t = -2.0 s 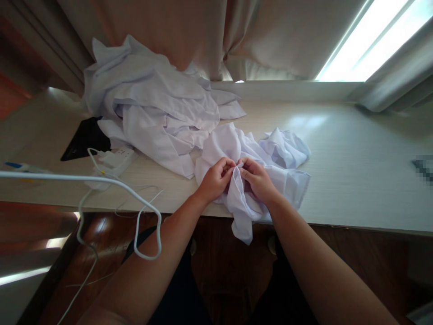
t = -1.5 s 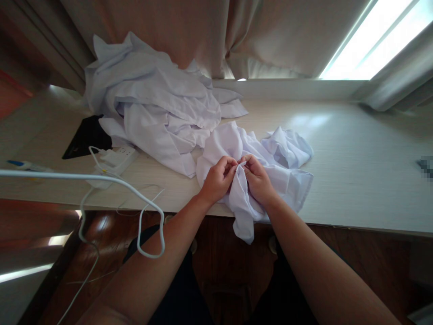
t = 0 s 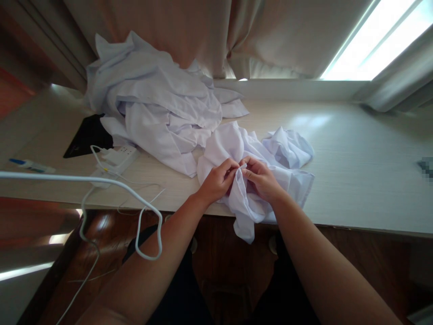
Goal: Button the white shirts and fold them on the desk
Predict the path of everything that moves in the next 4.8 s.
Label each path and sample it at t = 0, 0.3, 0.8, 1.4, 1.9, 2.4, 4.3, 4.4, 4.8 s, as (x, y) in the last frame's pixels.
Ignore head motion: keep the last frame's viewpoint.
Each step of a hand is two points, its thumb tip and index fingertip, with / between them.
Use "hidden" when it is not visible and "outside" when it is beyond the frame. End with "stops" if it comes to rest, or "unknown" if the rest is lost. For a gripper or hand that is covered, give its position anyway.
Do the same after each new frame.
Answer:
white long-sleeved shirt: (254, 174) (254, 173) (254, 173) (253, 172) (255, 177) (269, 173) (258, 243) (260, 246) (268, 275)
left hand: (240, 171)/(240, 173) (240, 171)/(237, 174) (238, 168)/(235, 171) (239, 167)/(241, 164) (245, 176)/(245, 170) (239, 173)/(236, 173) (230, 218)/(223, 204) unknown
right hand: (242, 172)/(243, 168) (241, 171)/(244, 168) (241, 168)/(242, 166) (241, 166)/(245, 166) (244, 173)/(246, 166) (265, 176)/(267, 175) (270, 225)/(263, 214) (269, 230)/(261, 215) (267, 247)/(254, 227)

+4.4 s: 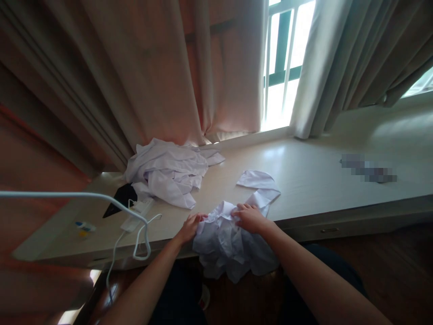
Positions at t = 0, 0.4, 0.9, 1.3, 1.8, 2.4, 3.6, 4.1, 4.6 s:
white long-sleeved shirt: (235, 237) (233, 245) (209, 256) (196, 277) (211, 302) (229, 292) (229, 243) (240, 238) (246, 200)
right hand: (237, 223)/(233, 217) (224, 222)/(217, 213) (216, 228)/(222, 224) (198, 234)/(204, 217) (257, 259)/(262, 250) (291, 249)/(304, 243) (344, 157)/(352, 157) (414, 170)/(391, 160) (282, 151)/(289, 153)

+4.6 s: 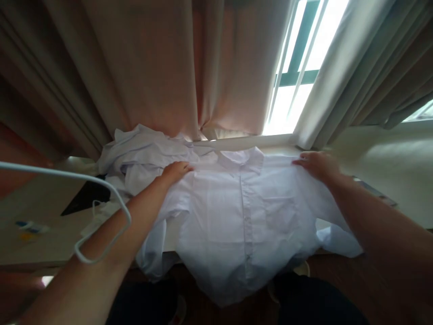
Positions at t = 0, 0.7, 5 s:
white long-sleeved shirt: (244, 217) (238, 208) (240, 211)
left hand: (194, 169)/(188, 173) (203, 171)/(201, 167) (223, 182)/(224, 174)
right hand: (290, 165)/(297, 167) (270, 170)/(275, 168) unknown

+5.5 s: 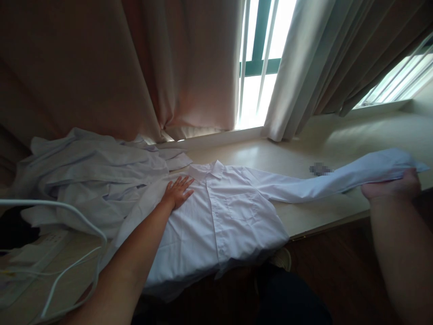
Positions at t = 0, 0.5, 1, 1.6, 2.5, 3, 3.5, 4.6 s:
white long-sleeved shirt: (215, 219) (207, 225) (194, 230) (209, 226) (226, 216) (239, 215) (236, 217) (223, 221)
left hand: (193, 190)/(193, 179) (173, 184)/(177, 177) (140, 225)/(149, 216) (174, 194)/(176, 190) (267, 160)/(255, 166) unknown

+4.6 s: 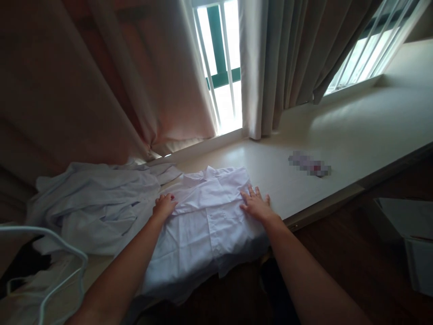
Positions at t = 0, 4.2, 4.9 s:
white long-sleeved shirt: (206, 224) (202, 229) (191, 231)
right hand: (242, 206)/(241, 192) (217, 217)/(213, 206) (115, 210)/(117, 205)

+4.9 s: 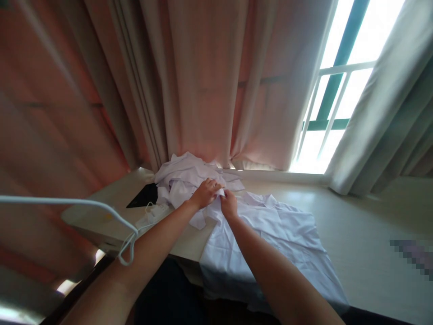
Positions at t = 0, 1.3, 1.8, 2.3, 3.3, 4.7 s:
white long-sleeved shirt: (267, 242) (257, 240) (260, 242) (263, 244) (262, 241) (263, 226)
left hand: (216, 195)/(224, 188) (218, 194)/(216, 189) (231, 225)/(224, 215) (232, 218)/(224, 215) (241, 214)/(237, 204) (246, 192)/(242, 186)

